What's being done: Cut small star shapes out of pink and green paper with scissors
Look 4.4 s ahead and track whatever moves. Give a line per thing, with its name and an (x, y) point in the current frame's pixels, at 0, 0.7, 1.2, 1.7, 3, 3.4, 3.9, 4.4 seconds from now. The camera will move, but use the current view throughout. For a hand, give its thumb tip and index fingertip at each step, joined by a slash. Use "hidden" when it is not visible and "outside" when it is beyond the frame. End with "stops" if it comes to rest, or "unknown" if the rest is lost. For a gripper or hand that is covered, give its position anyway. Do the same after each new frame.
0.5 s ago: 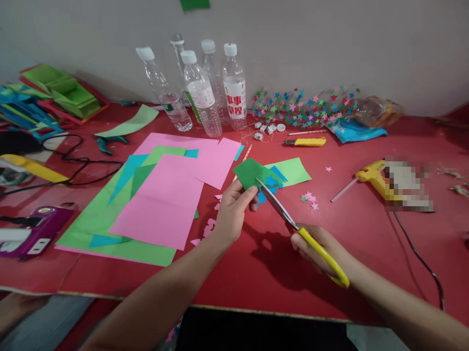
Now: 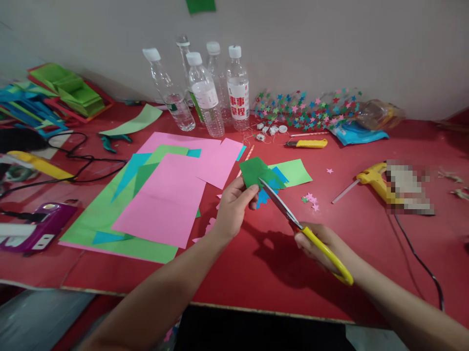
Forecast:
small dark green paper piece: (259, 174) (264, 173) (264, 179) (269, 183) (270, 185) (270, 185) (269, 179) (267, 176)
right hand: (290, 237)/(307, 249) (288, 235)/(304, 248) (292, 240)/(308, 249) (295, 242)/(311, 250) (294, 239)/(311, 247) (292, 238)/(311, 246) (295, 232)/(305, 246) (292, 234)/(298, 251)

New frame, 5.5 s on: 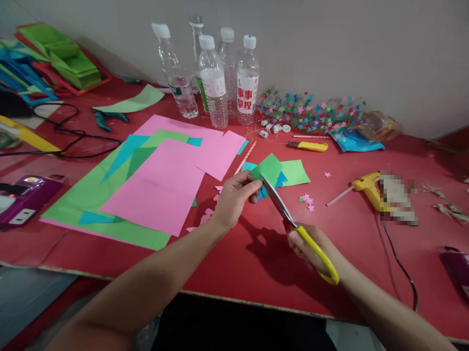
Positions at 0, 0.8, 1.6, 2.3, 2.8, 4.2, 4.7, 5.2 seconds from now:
yellow-handled scissors: (296, 227) (301, 225) (294, 225) (309, 213) (329, 206) (304, 225) (299, 227) (299, 227)
small dark green paper piece: (267, 170) (258, 183) (262, 172) (279, 229) (291, 218) (268, 185) (261, 179) (264, 181)
left hand: (261, 181)/(256, 190) (254, 173)/(256, 177) (253, 170)/(253, 177) (283, 221)/(280, 217) (282, 216)/(280, 206) (259, 183)/(256, 185) (255, 179)/(253, 181) (258, 182)/(256, 185)
right hand: (284, 230)/(294, 247) (293, 228)/(293, 246) (290, 225)/(288, 248) (292, 227)/(296, 228) (303, 217)/(307, 222) (298, 239)/(297, 245) (291, 237)/(294, 247) (291, 236)/(297, 248)

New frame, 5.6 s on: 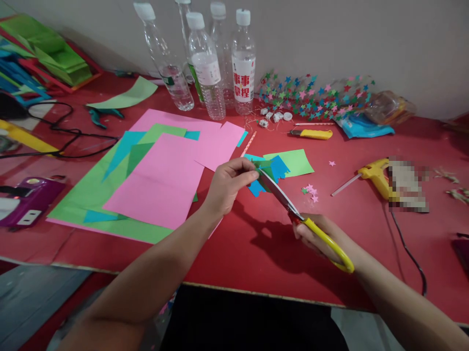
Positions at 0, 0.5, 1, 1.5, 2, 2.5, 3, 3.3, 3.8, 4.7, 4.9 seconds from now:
yellow-handled scissors: (303, 219) (303, 219) (303, 219) (303, 217) (301, 217) (301, 217) (299, 218) (300, 217) (314, 203) (296, 222) (297, 222)
small dark green paper piece: (265, 172) (264, 172) (264, 173) (265, 172) (269, 174) (273, 175) (274, 174) (277, 174) (279, 187) (282, 223) (282, 223)
left hand: (259, 174)/(255, 177) (259, 174)/(253, 177) (258, 174)/(254, 178) (258, 173)/(255, 175) (257, 172)/(256, 176) (260, 175)/(258, 180) (261, 174)/(259, 178) (262, 175)/(260, 179) (271, 185)/(265, 190) (301, 191)/(296, 192) (304, 189)/(301, 187)
right hand: (293, 226)/(305, 240) (291, 226)/(304, 238) (290, 226)/(306, 236) (292, 226)/(306, 237) (294, 224)/(300, 238) (294, 223)/(298, 239) (286, 222)/(297, 240) (287, 221)/(296, 238) (294, 211)/(304, 218) (291, 230)/(308, 232) (292, 230)/(308, 232)

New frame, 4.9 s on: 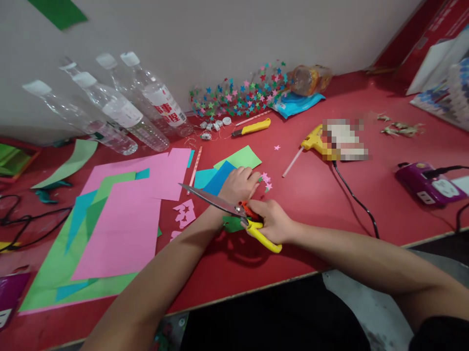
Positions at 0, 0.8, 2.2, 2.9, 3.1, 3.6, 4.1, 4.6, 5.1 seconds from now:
yellow-handled scissors: (244, 217) (272, 164) (256, 181) (249, 206) (248, 207) (245, 207) (246, 207) (245, 206) (249, 200)
small dark green paper piece: (233, 223) (224, 198) (225, 197) (181, 191) (183, 193) (184, 194) (185, 193) (183, 194) (186, 186)
left hand: (256, 182)/(256, 180) (222, 192)/(219, 189) (234, 203)/(238, 212) (195, 186)/(203, 192) (198, 188)/(205, 194) (199, 190)/(205, 195) (199, 190)/(205, 195) (197, 189)/(206, 196) (173, 184)/(169, 177)
right hand: (242, 227)/(256, 222) (257, 175)/(268, 188) (240, 197)/(248, 198) (237, 223)/(257, 218) (236, 223)/(256, 222) (233, 218)/(254, 223) (233, 218)/(255, 222) (231, 217)/(255, 220) (236, 212)/(260, 214)

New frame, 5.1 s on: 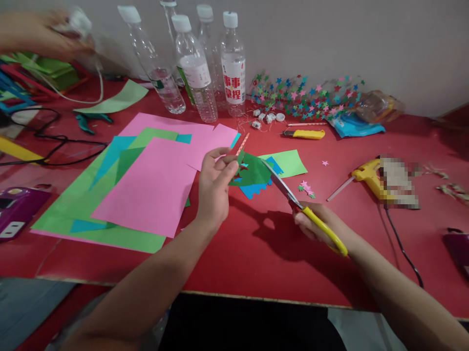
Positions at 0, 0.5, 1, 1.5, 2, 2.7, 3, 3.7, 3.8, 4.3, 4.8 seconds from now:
yellow-handled scissors: (303, 209) (303, 208) (299, 214) (298, 215) (295, 216) (300, 211) (301, 207) (299, 209) (298, 205) (304, 204) (291, 199)
small dark green paper piece: (251, 171) (253, 178) (258, 184) (256, 184) (257, 184) (257, 179) (255, 165) (252, 158) (251, 155) (260, 136) (241, 136)
left hand: (240, 164)/(234, 155) (258, 176)/(255, 173) (261, 181)/(254, 186) (259, 178)/(251, 189) (260, 178)/(257, 186) (261, 179)/(263, 183) (255, 176)/(250, 180) (256, 163)/(252, 165) (262, 161)/(260, 163) (275, 151)/(267, 157) (255, 150)/(251, 153)
right hand: (291, 216)/(305, 227) (295, 215)/(300, 228) (293, 220)/(294, 235) (291, 221)/(291, 238) (285, 219)/(290, 240) (290, 217)/(300, 234) (288, 213)/(300, 227) (286, 211)/(296, 226) (285, 210)/(296, 223) (293, 206)/(302, 223) (284, 201)/(285, 222)

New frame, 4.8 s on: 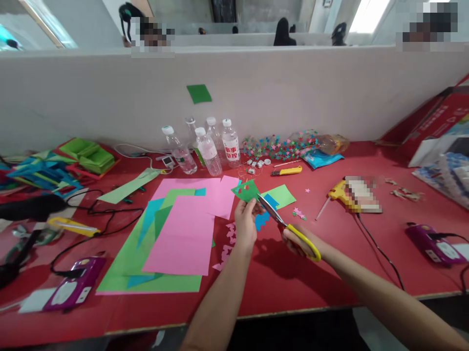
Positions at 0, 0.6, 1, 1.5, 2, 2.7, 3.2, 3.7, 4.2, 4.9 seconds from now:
yellow-handled scissors: (287, 225) (297, 224) (298, 227) (299, 229) (297, 228) (296, 228) (296, 227) (296, 229) stops
small dark green paper piece: (246, 191) (256, 193) (255, 195) (255, 196) (255, 196) (255, 195) (255, 194) (255, 195) (253, 201) (255, 202)
left hand: (257, 198)/(255, 199) (265, 200)/(261, 206) (265, 203)/(262, 211) (264, 203)/(262, 212) (264, 203)/(262, 212) (264, 203)/(261, 212) (264, 203)/(261, 213) (261, 203)/(260, 212) (264, 203)/(266, 217) (266, 203)/(268, 217)
right hand: (282, 228)/(287, 242) (291, 227)/(299, 238) (294, 233)/(303, 244) (294, 233)/(300, 245) (292, 232)/(299, 243) (292, 232)/(301, 244) (290, 231)/(301, 244) (291, 233)/(301, 243) (290, 232)/(294, 248) (287, 231)/(292, 248)

